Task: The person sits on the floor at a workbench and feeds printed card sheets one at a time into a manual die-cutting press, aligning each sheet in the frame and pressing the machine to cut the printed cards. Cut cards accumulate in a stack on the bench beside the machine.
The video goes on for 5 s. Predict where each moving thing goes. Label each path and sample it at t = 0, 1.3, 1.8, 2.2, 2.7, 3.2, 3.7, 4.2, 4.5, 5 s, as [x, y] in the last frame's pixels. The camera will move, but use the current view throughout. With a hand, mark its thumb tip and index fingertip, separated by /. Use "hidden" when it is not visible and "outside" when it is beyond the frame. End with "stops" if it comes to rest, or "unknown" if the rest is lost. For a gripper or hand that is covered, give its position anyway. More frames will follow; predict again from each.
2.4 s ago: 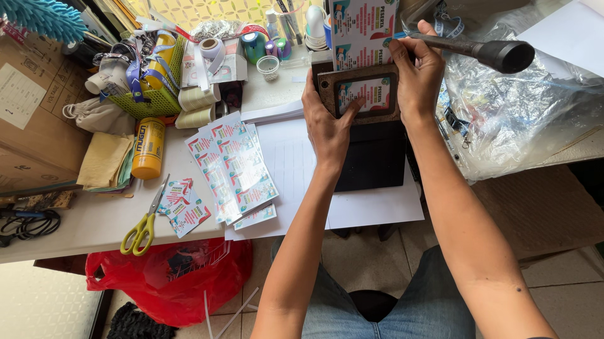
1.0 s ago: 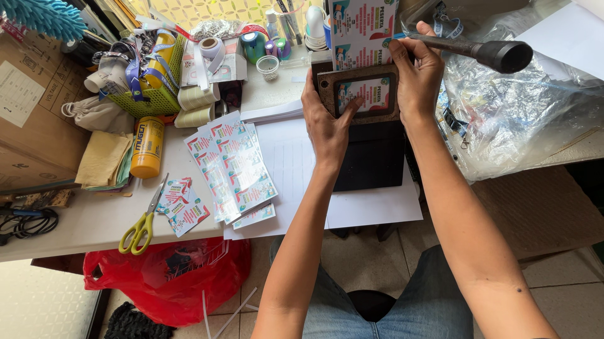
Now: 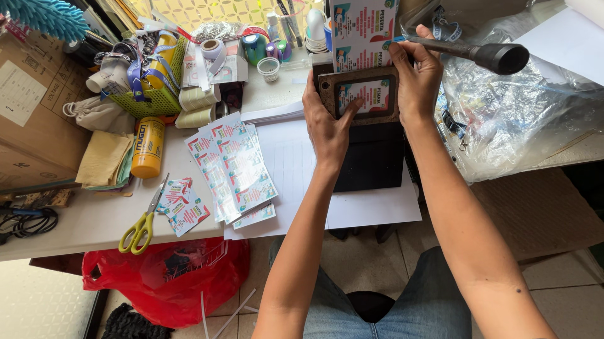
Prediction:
black press lever handle: [477, 53] hidden [415, 167] [470, 49] stops
cut printed card: hidden hidden hidden [363, 93] [358, 93] [363, 90] [369, 88] [367, 98] [322, 152] [174, 198]
left hand: [362, 102]/[313, 71] [360, 99]/[309, 72] [357, 95]/[307, 63] [362, 98]/[309, 67] [360, 99]/[309, 68] [367, 132]/[315, 107] [367, 131]/[320, 108] [369, 133]/[320, 110] [360, 133]/[324, 113] [361, 136]/[314, 116]
right hand: [393, 48]/[391, 50] [437, 58]/[445, 60] [390, 241]/[396, 240] [436, 145]/[448, 142] [369, 106]/[368, 81] [384, 105]/[386, 83] [388, 105]/[393, 80] [379, 110]/[387, 79] [338, 156]/[336, 143] [205, 187]/[198, 167]

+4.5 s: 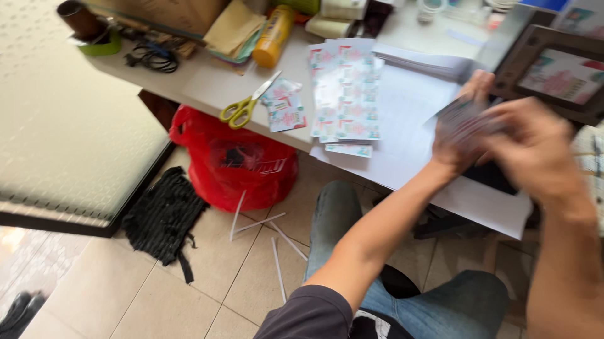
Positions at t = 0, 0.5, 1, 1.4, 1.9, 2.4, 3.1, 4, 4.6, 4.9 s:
printed card sheet strip: [564, 71] [564, 71] [564, 71] [594, 35] [598, 32] outside [598, 39] [595, 41] stops
cut printed card: [464, 121] [283, 98] stops
left hand: [508, 123]/[488, 80] [508, 126]/[474, 78] [513, 127]/[476, 76] [508, 128]/[471, 77] [498, 129]/[489, 98] [528, 132]/[525, 87] [528, 136]/[531, 90] stops
right hand: [482, 133]/[486, 118] [323, 100]/[325, 77] [554, 153]/[554, 145] [533, 133]/[536, 132] [533, 133]/[531, 130] [536, 134]/[535, 130] [540, 136]/[540, 130] stops

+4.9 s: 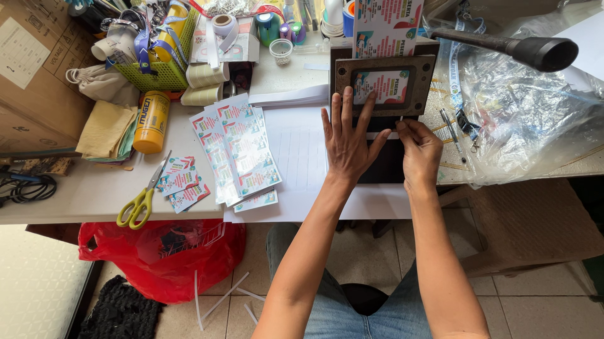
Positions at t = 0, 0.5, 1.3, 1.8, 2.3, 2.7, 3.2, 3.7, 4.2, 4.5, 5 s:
black press lever handle: [510, 46] [510, 46] [510, 46] [518, 36] [415, 160] [478, 64] [501, 42] stops
printed card sheet strip: [382, 54] [381, 54] [381, 51] [383, 54] [381, 54] [380, 47] [388, 29] [387, 34] [387, 34] [387, 34] [384, 42]
cut printed card: hidden hidden hidden hidden hidden [376, 87] [381, 83] [404, 69] [182, 173] [174, 171] [174, 171]
left hand: [392, 130]/[373, 96] [392, 129]/[373, 96] [392, 127]/[372, 95] [390, 126]/[371, 94] [387, 119]/[370, 88] [377, 124]/[367, 97] [385, 120]/[375, 91] [393, 112]/[377, 86] [387, 119]/[372, 92] [388, 121]/[373, 90] [385, 127]/[366, 93]
right hand: [400, 126]/[398, 121] [399, 125]/[398, 120] [407, 129]/[404, 124] [568, 9]/[490, 62] [386, 246]/[393, 245] [561, 112]/[486, 124] [394, 101]/[403, 72] [410, 96]/[409, 86] [216, 172]/[215, 131] [323, 173]/[311, 163] [398, 126]/[398, 126]

